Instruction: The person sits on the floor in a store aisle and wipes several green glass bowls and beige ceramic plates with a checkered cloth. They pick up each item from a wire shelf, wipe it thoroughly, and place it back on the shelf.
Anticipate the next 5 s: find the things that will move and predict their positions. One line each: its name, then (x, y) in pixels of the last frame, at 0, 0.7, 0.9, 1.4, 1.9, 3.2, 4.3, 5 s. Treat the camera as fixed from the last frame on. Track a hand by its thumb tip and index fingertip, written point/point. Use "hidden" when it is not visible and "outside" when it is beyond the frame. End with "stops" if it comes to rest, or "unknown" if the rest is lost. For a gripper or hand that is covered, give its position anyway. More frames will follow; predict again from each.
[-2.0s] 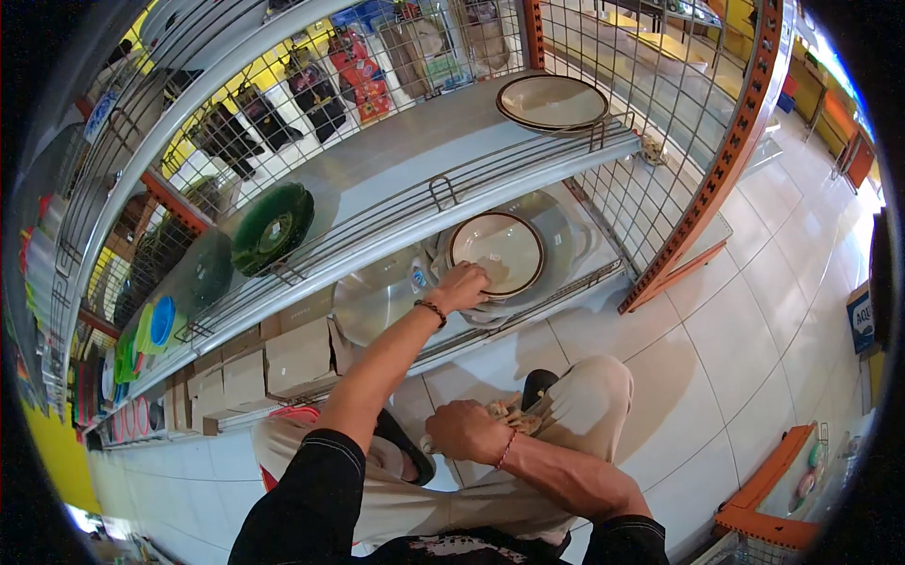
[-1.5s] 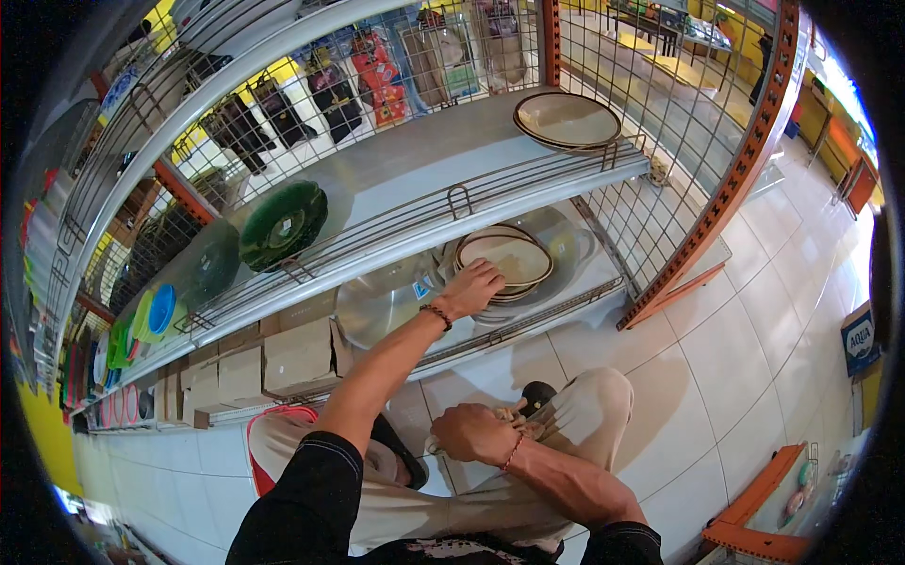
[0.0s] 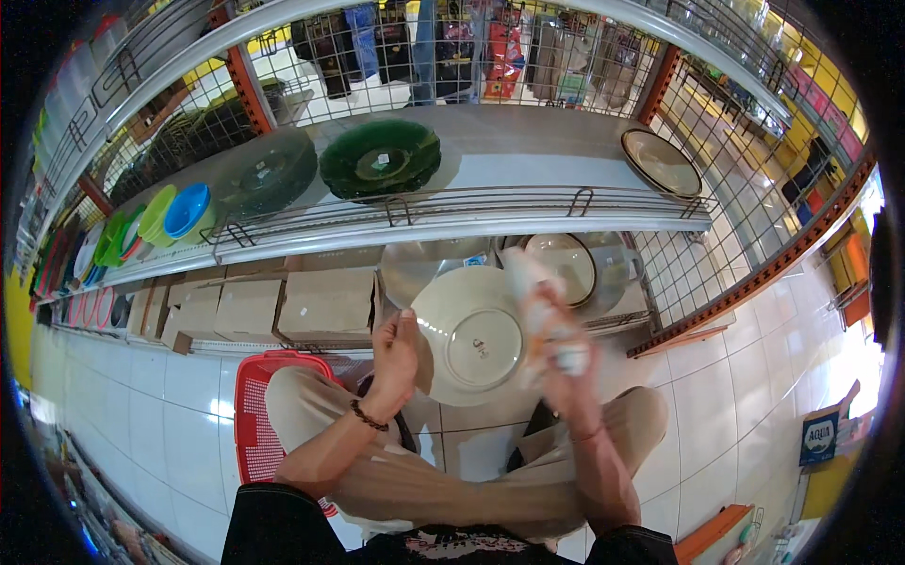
beige ceramic plate with brown rim: (474, 339) (476, 337) (497, 340) (509, 331) (485, 305) (475, 305) (480, 336) (503, 344)
orange and white checkered cloth: (543, 314) (496, 332) (533, 312) (542, 309) (474, 358) (477, 344) (539, 318) (554, 363)
left hand: (412, 312)/(427, 330) (440, 325)/(445, 338) (438, 324)/(441, 341) (448, 323)/(450, 343) (400, 305)/(417, 311) (398, 314)/(415, 315) (409, 317)/(424, 322) (447, 336)/(446, 340)
right hand: (543, 345)/(547, 302) (483, 380)/(458, 333) (511, 355)/(518, 297) (522, 350)/(532, 301) (465, 411)/(438, 393) (482, 390)/(465, 364) (524, 375)/(509, 328) (528, 363)/(536, 348)

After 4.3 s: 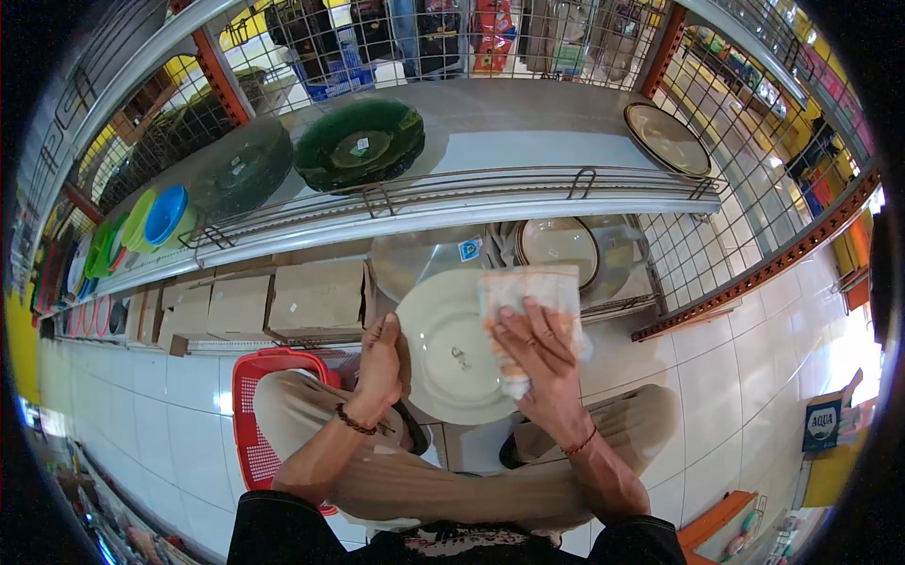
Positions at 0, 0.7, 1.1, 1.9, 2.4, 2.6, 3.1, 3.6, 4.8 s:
beige ceramic plate with brown rim: (464, 347) (479, 369) (468, 344) (453, 331) (469, 364) (464, 349) (463, 344) (464, 357) (497, 341)
orange and white checkered cloth: (533, 314) (551, 361) (518, 368) (479, 368) (491, 339) (531, 315) (545, 333) (530, 314) hidden
left hand: (395, 314)/(412, 318) (434, 336)/(434, 339) (419, 320)/(452, 328) (391, 326)/(429, 323) (421, 336)/(447, 337) (408, 336)/(437, 328) (413, 338)/(436, 328) (413, 343)/(438, 335) (445, 357)/(457, 348)
right hand: (519, 374)/(500, 327) (523, 362)/(531, 345) (501, 407)/(494, 389) (506, 413)/(477, 389) (497, 385)/(467, 364) (513, 364)/(493, 337) (564, 337)/(568, 315) (517, 362)/(501, 326) (555, 361)/(525, 346)

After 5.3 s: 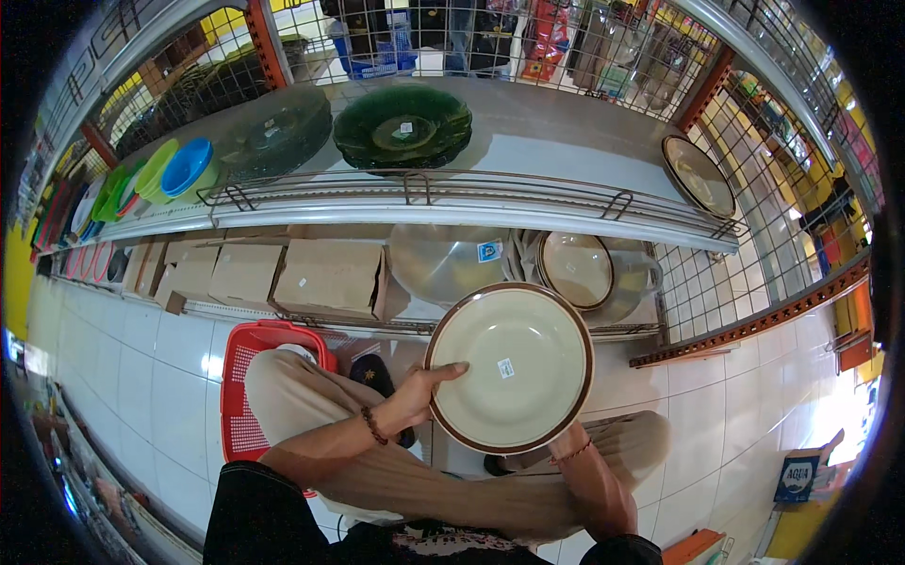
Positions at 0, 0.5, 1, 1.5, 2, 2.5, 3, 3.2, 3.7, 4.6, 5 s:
beige ceramic plate with brown rim: (509, 367) (515, 353) (477, 357) (472, 347) (469, 323) (490, 374) (484, 275) (547, 224) (664, 134) (680, 157) (684, 166)
orange and white checkered cloth: hidden (604, 312) (549, 360) (563, 367) (538, 389) (544, 321) (470, 414) (453, 436) (470, 427) (466, 433) (469, 437)
left hand: (463, 365)/(471, 354) (460, 340)/(470, 325) (454, 345)/(451, 324) (455, 329)/(451, 302) (437, 305)/(430, 280) (456, 334)/(452, 306) (415, 258)/(405, 229) (488, 188)/(483, 165) (629, 98)/(622, 88) (656, 129)/(646, 121) (660, 133)/(639, 130)
right hand: (556, 378)/(527, 365) (606, 345)/(578, 326) (517, 368)/(499, 366) (557, 370)/(545, 354) (547, 365)/(531, 349) (547, 364)/(523, 350) (489, 425)/(489, 413) (474, 443)/(471, 432) (436, 442)/(435, 434) stops

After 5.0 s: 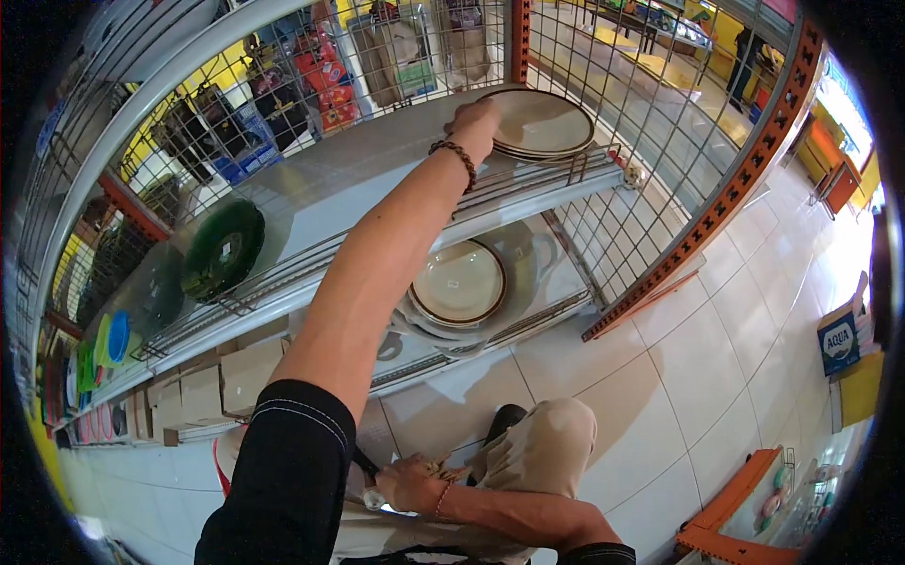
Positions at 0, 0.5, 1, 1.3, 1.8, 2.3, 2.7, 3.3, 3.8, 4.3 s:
beige ceramic plate with brown rim: (458, 281) (458, 281) (458, 281) (458, 281) (464, 280) (472, 281) (466, 285) (337, 390) (273, 377) (318, 411)
orange and white checkered cloth: (417, 476) (429, 468) (419, 470) (420, 472) (418, 476) (424, 473) (386, 477) (475, 336) (409, 435) (348, 412)
left hand: (489, 104)/(472, 112) (514, 336)/(520, 328) (450, 322)/(449, 313) (444, 305)/(439, 289) (432, 291)/(416, 275) (442, 284)/(431, 288) (433, 274)/(434, 272) (301, 364)/(325, 351) (261, 376)/(275, 356) (309, 399)/(327, 379)
right hand: (390, 489)/(389, 481) (390, 490)/(395, 481) (394, 491)/(395, 484) (391, 492)/(393, 485) (390, 492)/(394, 484) (397, 491)/(398, 482) (407, 478)/(406, 469) (506, 349)/(502, 322) (424, 422)/(420, 394) (368, 469)/(328, 422)

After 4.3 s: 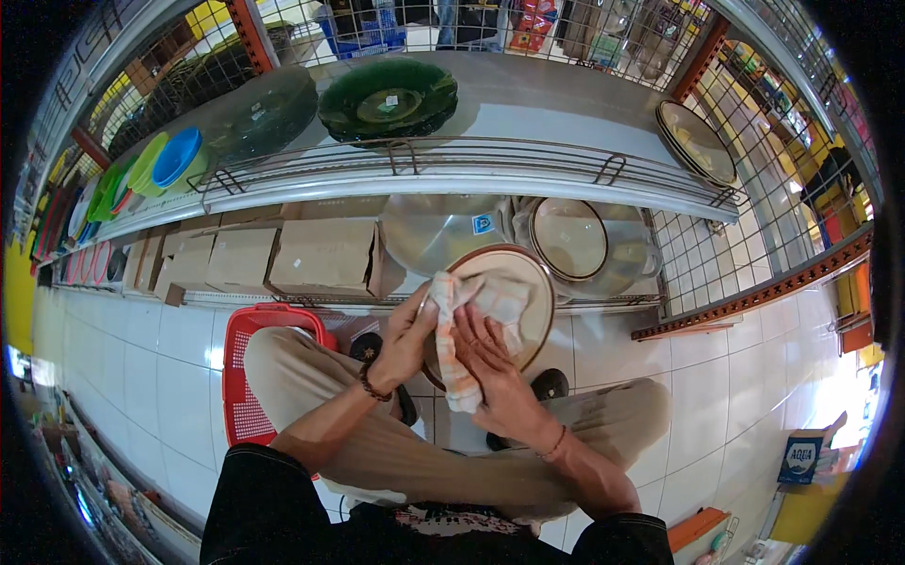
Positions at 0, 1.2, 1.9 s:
beige ceramic plate with brown rim: (489, 314) (445, 310) (452, 297)
orange and white checkered cloth: (470, 325) (592, 298) (468, 361)
left hand: (426, 299)/(443, 283) (390, 268)/(413, 275) (403, 295)/(416, 282)
right hand: (462, 393)/(447, 331) (571, 335)/(575, 302) (476, 395)/(466, 351)

